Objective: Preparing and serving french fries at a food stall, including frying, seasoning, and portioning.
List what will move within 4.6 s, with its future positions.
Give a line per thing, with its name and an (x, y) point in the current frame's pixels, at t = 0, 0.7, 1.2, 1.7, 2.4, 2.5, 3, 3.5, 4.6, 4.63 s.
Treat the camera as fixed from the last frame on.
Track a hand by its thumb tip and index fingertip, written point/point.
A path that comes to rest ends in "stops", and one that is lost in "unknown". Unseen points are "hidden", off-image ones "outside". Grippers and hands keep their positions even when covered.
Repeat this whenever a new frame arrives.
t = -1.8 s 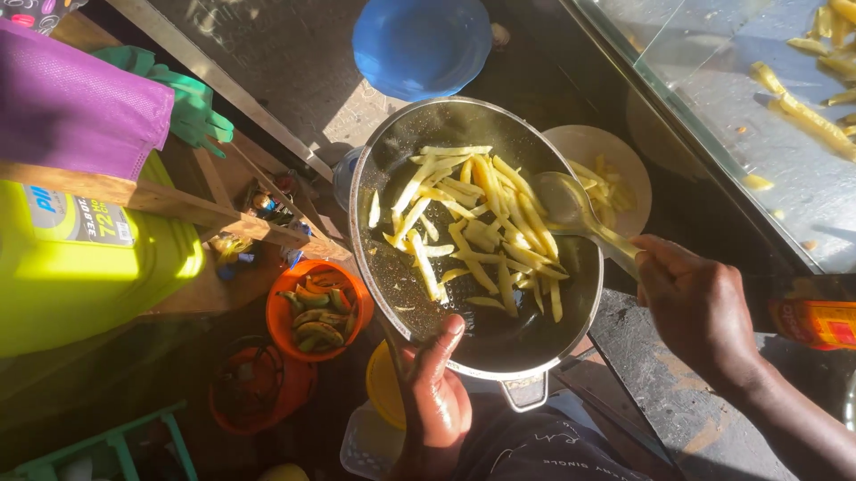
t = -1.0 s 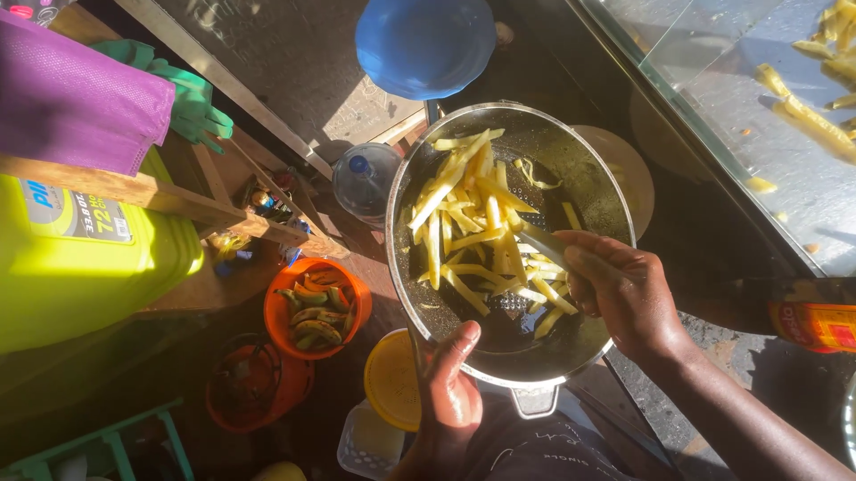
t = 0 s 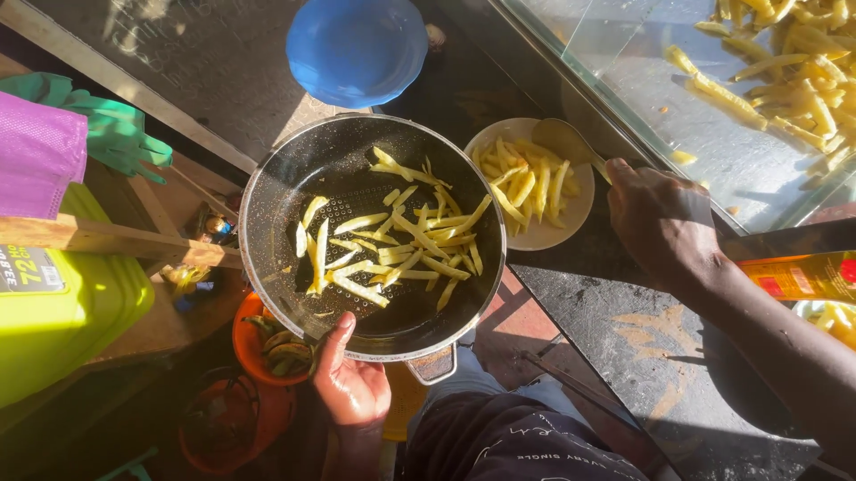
black frying pan with silver rim: (372, 238) (407, 223) (423, 219) (436, 237) (365, 243) (365, 238) (426, 232) (427, 177) (395, 164) (391, 164)
large metal serving spoon: (588, 156) (514, 182) (494, 297) (496, 247) (572, 172) (567, 174) (516, 143) (460, 192) (533, 216) (540, 215)
portion of french fries: (399, 237) (428, 234) (403, 271) (430, 238) (365, 231) (367, 226) (418, 215) (468, 181) (457, 166) (454, 167)
left hand: (343, 329)/(342, 322) (358, 307)/(359, 297) (387, 302)/(366, 269) (390, 323)/(389, 303) (321, 332)/(318, 321) (323, 326)/(321, 316) (378, 314)/(374, 307) (418, 247)/(352, 215) (360, 213)/(354, 204) (355, 215)/(348, 207)
right hand: (623, 181)/(619, 181) (574, 219)/(558, 194) (537, 288)/(517, 277) (560, 247)/(539, 239) (611, 205)/(601, 187) (591, 201)/(586, 184) (579, 191)/(565, 173) (529, 247)/(520, 223) (582, 274)/(568, 250) (584, 274)/(571, 251)

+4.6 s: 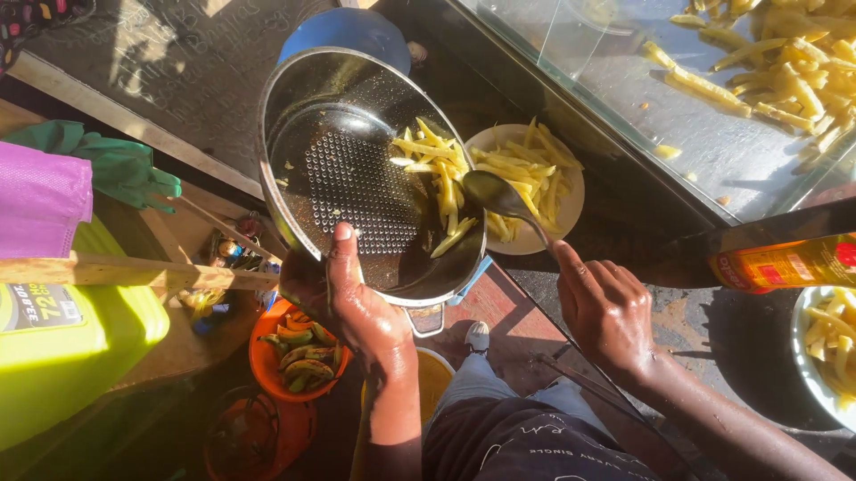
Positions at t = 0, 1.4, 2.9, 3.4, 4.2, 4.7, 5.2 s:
black frying pan with silver rim: (372, 176) (385, 207) (376, 194) (325, 218) (389, 200) (390, 189) (365, 171)
large metal serving spoon: (524, 214) (503, 132) (496, 182) (554, 144) (484, 137) (504, 134) (494, 246)
portion of french fries: (437, 174) (454, 208) (416, 166) (490, 198) stops
left hand: (338, 227)/(335, 220) (335, 262)/(301, 263) (300, 233)/(308, 220) (253, 267)/(269, 245) (332, 265)/(298, 260) (339, 251)/(306, 245) (376, 264)/(344, 243)
right hand: (572, 269)/(557, 247) (553, 180)/(544, 165) (570, 184)/(560, 172) (589, 173)/(578, 157) (549, 177)/(534, 162) (553, 184)/(542, 167) (552, 252)/(540, 250)

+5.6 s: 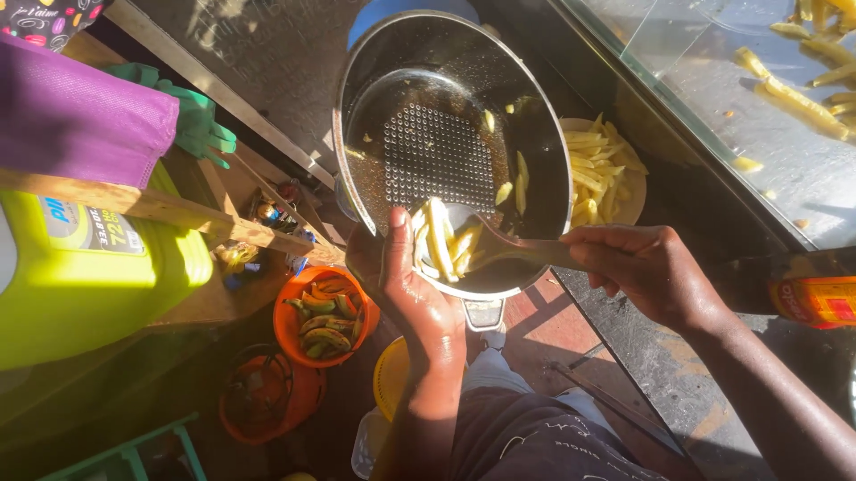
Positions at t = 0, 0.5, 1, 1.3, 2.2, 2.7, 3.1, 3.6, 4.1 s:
black frying pan with silver rim: (452, 155) (428, 186) (375, 194) (407, 198) (467, 179) (485, 196) (411, 232) (372, 225) (404, 208)
large metal serving spoon: (515, 250) (611, 201) (692, 207) (707, 189) (568, 267) (516, 285) (637, 184) (652, 172) (690, 163)
left hand: (399, 221)/(391, 210) (357, 241)/(357, 225) (317, 260)/(327, 239) (351, 257)/(351, 256) (399, 237)/(377, 217) (415, 250)/(411, 238) (344, 275)/(345, 256) (306, 280)/(296, 264) (333, 263)/(336, 235)
right hand: (580, 252)/(565, 244) (703, 218)/(691, 207) (746, 210)/(718, 210) (774, 204)/(754, 193) (645, 267)/(629, 257) (588, 281)/(571, 273) (717, 201)/(708, 192) (697, 214)/(693, 204) (736, 210)/(727, 206)

